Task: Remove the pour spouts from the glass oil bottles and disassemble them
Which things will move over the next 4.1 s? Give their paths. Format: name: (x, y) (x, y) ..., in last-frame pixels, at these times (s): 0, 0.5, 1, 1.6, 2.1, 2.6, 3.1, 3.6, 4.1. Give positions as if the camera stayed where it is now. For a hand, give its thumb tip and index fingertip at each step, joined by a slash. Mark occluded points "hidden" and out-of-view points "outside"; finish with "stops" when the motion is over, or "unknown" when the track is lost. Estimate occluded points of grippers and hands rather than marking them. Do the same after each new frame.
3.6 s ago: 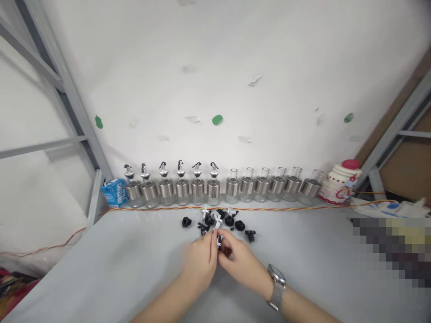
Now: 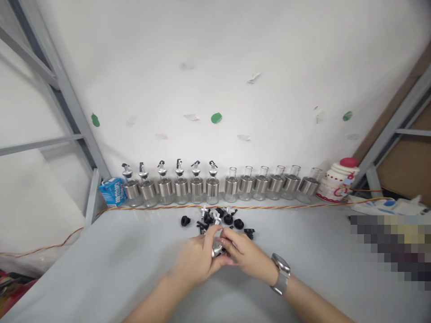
silver pour spout: (216, 249) (219, 254) (215, 246) (197, 226) (214, 235) (218, 240) (220, 248) (222, 250) (219, 253)
left hand: (229, 259)/(220, 228) (233, 269)/(220, 226) (229, 254)/(218, 225) (202, 222)/(205, 222) (209, 226)/(217, 218) (206, 225)/(215, 226) (213, 235)/(215, 241) (215, 235)/(214, 248) (211, 234)/(212, 249)
right hand: (221, 239)/(225, 248) (221, 241)/(227, 251) (222, 235)/(227, 245) (216, 242)/(213, 240) (217, 238)/(212, 227) (221, 238)/(217, 239) (223, 239)/(218, 250) (224, 239)/(219, 249) (221, 240)/(214, 253)

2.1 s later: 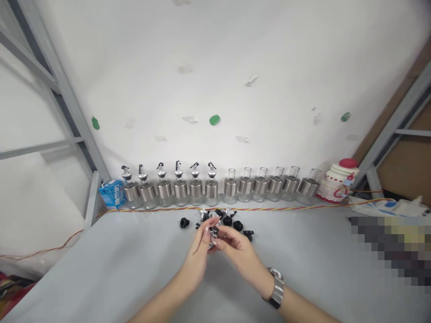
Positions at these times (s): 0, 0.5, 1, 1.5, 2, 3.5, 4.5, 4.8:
silver pour spout: (213, 237) (216, 243) (218, 250) (221, 253) (218, 256) (228, 251) (234, 236) (230, 240)
left hand: (208, 228)/(216, 220) (205, 227)/(214, 228) (212, 237)/(214, 243) (213, 237)/(213, 250) (210, 237)/(211, 252) (224, 247)/(221, 260) (203, 229)/(197, 235) (197, 224)/(196, 230)
right hand: (216, 240)/(211, 229) (219, 240)/(215, 241) (222, 241)/(216, 252) (222, 242)/(217, 252) (219, 242)/(212, 256) (221, 235)/(227, 251) (230, 222)/(234, 240) (227, 218)/(229, 237)

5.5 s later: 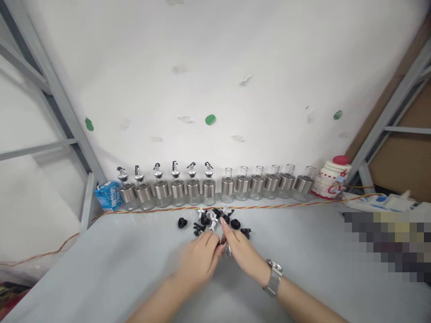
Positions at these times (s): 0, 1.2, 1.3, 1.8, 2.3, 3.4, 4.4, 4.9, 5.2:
left hand: (221, 247)/(220, 252) (218, 241)/(218, 252) (220, 244)/(220, 255) (218, 244)/(222, 254) (222, 245)/(231, 258) (225, 245)/(232, 246) (221, 246)/(224, 240) (231, 257)/(222, 241) (229, 254)/(222, 244)
right hand: (223, 224)/(223, 251) (227, 225)/(224, 230) (231, 224)/(228, 232) (220, 234)/(224, 241) (222, 238)/(220, 224) (222, 238)/(221, 228) (226, 219)/(231, 229) (220, 223)/(222, 243) (219, 227)/(226, 249)

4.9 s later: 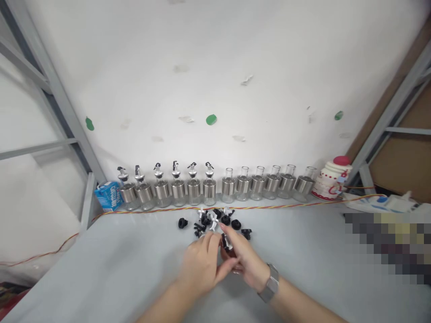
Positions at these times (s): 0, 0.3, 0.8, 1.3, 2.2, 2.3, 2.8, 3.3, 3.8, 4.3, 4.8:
silver pour spout: (226, 244) (225, 246) (223, 256) (222, 259) (228, 261) (228, 261) (228, 262) (226, 255) (224, 248) (226, 247) (224, 241)
left hand: (231, 258)/(223, 241) (229, 255)/(222, 245) (228, 256)/(222, 256) (230, 261)/(220, 260) (224, 268)/(224, 263) (222, 269)/(225, 263) (220, 261)/(222, 260) (219, 255)/(223, 259) (219, 248)/(222, 254) (216, 252)/(223, 251) (218, 239)/(223, 256)
right hand: (220, 223)/(222, 243) (219, 227)/(226, 249) (212, 238)/(225, 255) (214, 244)/(225, 257) (217, 249)/(228, 267) (217, 250)/(228, 269) (219, 255)/(226, 266) (220, 245)/(226, 255) (223, 236)/(226, 250) (222, 230)/(224, 251) (227, 223)/(223, 237)

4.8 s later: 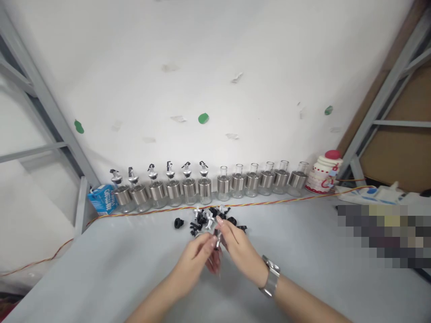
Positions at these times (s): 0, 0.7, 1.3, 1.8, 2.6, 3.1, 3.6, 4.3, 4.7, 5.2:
silver pour spout: (218, 240) (214, 234) (215, 245) (218, 250) (217, 254) (217, 251) (218, 253) (217, 250) (217, 251) (231, 233)
left hand: (212, 238)/(218, 254) (206, 231)/(207, 245) (209, 239)/(205, 243) (210, 244)/(209, 249) (206, 248)/(209, 254) (210, 242)/(207, 247) (213, 242)/(216, 253) (212, 238)/(216, 251) (213, 235)/(214, 257) (188, 208)/(190, 229)
right hand: (220, 221)/(218, 235) (213, 244)/(210, 228) (215, 251)/(212, 243) (219, 248)/(218, 249) (219, 251)/(218, 252) (219, 246)/(218, 249) (220, 248)/(219, 250) (220, 246)/(219, 248) (219, 246)/(218, 247) (229, 233)/(229, 236)

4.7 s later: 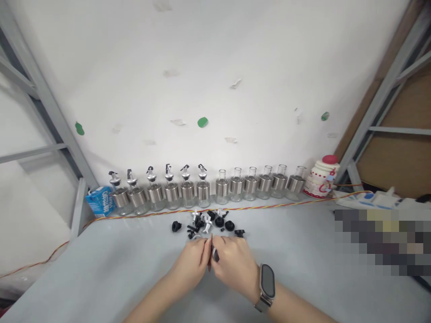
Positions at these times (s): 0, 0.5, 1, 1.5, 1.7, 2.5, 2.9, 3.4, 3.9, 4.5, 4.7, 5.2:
silver pour spout: (215, 255) (229, 236) (223, 239) (219, 230) hidden hidden hidden hidden hidden hidden hidden hidden
glass oil bottle with steel sleeve and spout: (203, 191) (203, 191) (203, 191) (203, 191) (203, 191) (203, 191) (204, 190) (223, 200) (220, 222) (208, 232) (215, 238) (211, 233)
left hand: (211, 238)/(212, 261) (186, 210)/(188, 232) (192, 215)/(192, 228) (187, 215)/(184, 228) (174, 215)/(179, 233) (162, 223)/(176, 235) (178, 216)/(174, 226) unknown
right hand: (217, 249)/(216, 250) (227, 237)/(227, 240) (218, 246)/(221, 237) (219, 232)/(217, 228) (216, 234)/(215, 238) (206, 224)/(195, 215) (199, 189)/(206, 180) (223, 200)/(236, 185) (219, 220)/(236, 197) (229, 207)/(232, 230) (230, 208)/(238, 226) (231, 206)/(237, 220)

